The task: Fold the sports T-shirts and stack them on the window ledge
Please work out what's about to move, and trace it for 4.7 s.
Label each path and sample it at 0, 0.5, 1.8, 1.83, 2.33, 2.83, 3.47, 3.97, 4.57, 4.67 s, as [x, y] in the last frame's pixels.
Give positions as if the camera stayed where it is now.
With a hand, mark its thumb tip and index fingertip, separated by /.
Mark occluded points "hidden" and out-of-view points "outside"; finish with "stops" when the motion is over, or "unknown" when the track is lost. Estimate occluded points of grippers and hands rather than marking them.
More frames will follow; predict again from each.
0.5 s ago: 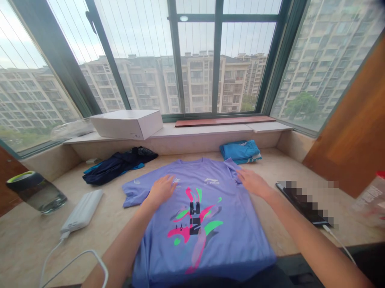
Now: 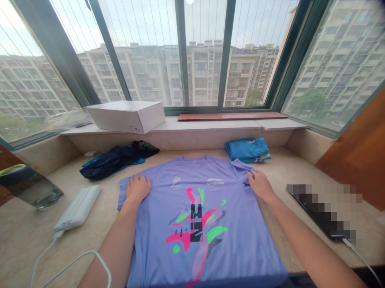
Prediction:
left hand: [149, 178]/[143, 176] [138, 180]/[134, 181] [139, 175]/[142, 164] [139, 175]/[142, 164] [136, 177]/[141, 165] [138, 177]/[142, 166] [139, 178]/[136, 169] unknown
right hand: [248, 172]/[249, 170] [226, 191]/[219, 181] [210, 177]/[209, 170] [209, 178]/[209, 170] [197, 179]/[200, 169] [196, 175]/[196, 169] [190, 191]/[190, 184] [193, 184]/[188, 178] [194, 183]/[192, 178] [193, 185]/[191, 183]

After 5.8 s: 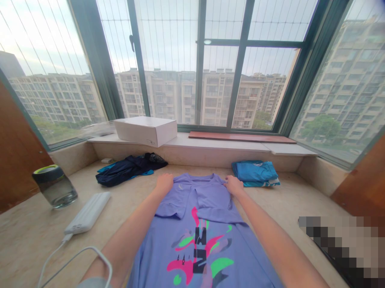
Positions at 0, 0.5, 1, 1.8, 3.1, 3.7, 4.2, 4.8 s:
lavender printed T-shirt: [200, 232] [200, 235] [203, 214] [203, 247] [213, 227] [218, 264] [209, 240] [211, 228]
left hand: [175, 181]/[172, 181] [175, 178]/[173, 180] [181, 151]/[180, 151] [185, 212]/[188, 210] [175, 170]/[178, 168] [152, 262]/[163, 257] [167, 250]/[175, 231] [159, 230]/[171, 220]
right hand: [225, 184]/[225, 180] [229, 183]/[227, 186] [239, 153]/[237, 151] [237, 228]/[232, 223] [251, 175]/[247, 175] [284, 282]/[276, 278] [247, 239]/[238, 224] [265, 227]/[257, 223]

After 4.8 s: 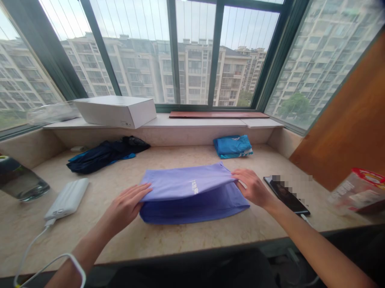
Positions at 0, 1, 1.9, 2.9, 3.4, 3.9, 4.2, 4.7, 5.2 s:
lavender printed T-shirt: [191, 194] [189, 198] [187, 196] [187, 202] [194, 212] [197, 221] [199, 206] [195, 196] [187, 197]
left hand: [143, 203]/[154, 194] [163, 196]/[161, 184] [161, 193]/[158, 182] [164, 235]/[166, 219] [151, 258]/[175, 241] [161, 263]/[171, 252] [178, 178]/[176, 171] [173, 174]/[176, 168] [185, 187]/[187, 175]
right hand: [235, 186]/[229, 184] [225, 170]/[227, 167] [234, 191]/[234, 195] [200, 224]/[192, 208] [215, 252]/[206, 255] [242, 247]/[231, 240] [215, 177]/[212, 179] [210, 171]/[211, 165] [208, 229]/[193, 210]

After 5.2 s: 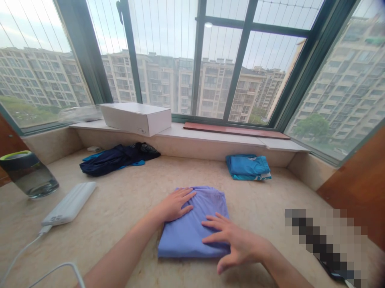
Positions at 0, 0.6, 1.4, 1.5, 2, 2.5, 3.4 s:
lavender printed T-shirt: [194, 222] [203, 224] [209, 214] [212, 214] [220, 201] [223, 216] [248, 158]
left hand: [193, 208]/[197, 194] [197, 197]/[202, 197] [193, 201]/[195, 189] [198, 208]/[202, 198] [202, 205]/[205, 200] [219, 227]/[221, 206] [203, 206]/[204, 208]
right hand: [218, 274]/[201, 242] [218, 213]/[217, 215] [225, 240]/[216, 209] [225, 237]/[217, 209] [224, 217]/[218, 212] [225, 204]/[211, 206] [250, 158]/[250, 165]

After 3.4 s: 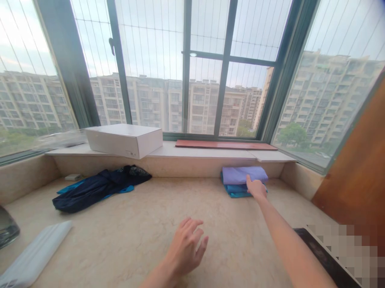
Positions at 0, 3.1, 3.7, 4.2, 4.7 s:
lavender printed T-shirt: [244, 175] [252, 184] stops
navy T-shirt with patterned shoulders: [101, 186] [208, 247] [202, 231] [187, 238] [205, 259]
left hand: [203, 238]/[204, 240] [176, 235]/[185, 234] [158, 206]/[161, 206] [87, 141]/[86, 133] [162, 196]/[164, 181]
right hand: [246, 174]/[247, 181] [244, 221]/[234, 204] [268, 186]/[259, 181] [324, 176]/[301, 156] [221, 195]/[220, 187]

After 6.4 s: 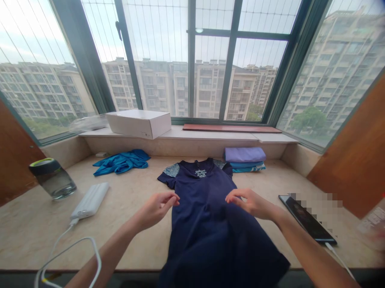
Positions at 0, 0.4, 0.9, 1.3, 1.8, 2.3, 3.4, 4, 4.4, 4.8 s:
navy T-shirt with patterned shoulders: [211, 220] [203, 217] [203, 218] [200, 218] [201, 218] [199, 220] [202, 220] [198, 203] [198, 224] [199, 232]
left hand: [178, 197]/[180, 201] [182, 197]/[181, 188] [172, 177]/[173, 173] [166, 176]/[160, 177] [169, 171]/[170, 170] [167, 176]/[165, 166] [185, 171]/[183, 164] [180, 147]/[181, 144] [175, 178]/[179, 176] [180, 210]/[181, 205]
right hand: [231, 198]/[227, 203] [222, 214]/[217, 204] [235, 179]/[236, 178] [237, 174]/[236, 176] [220, 176]/[217, 175] [210, 191]/[207, 183] [209, 172]/[210, 166] [216, 148]/[215, 147] [222, 185]/[217, 183] [222, 201]/[222, 201]

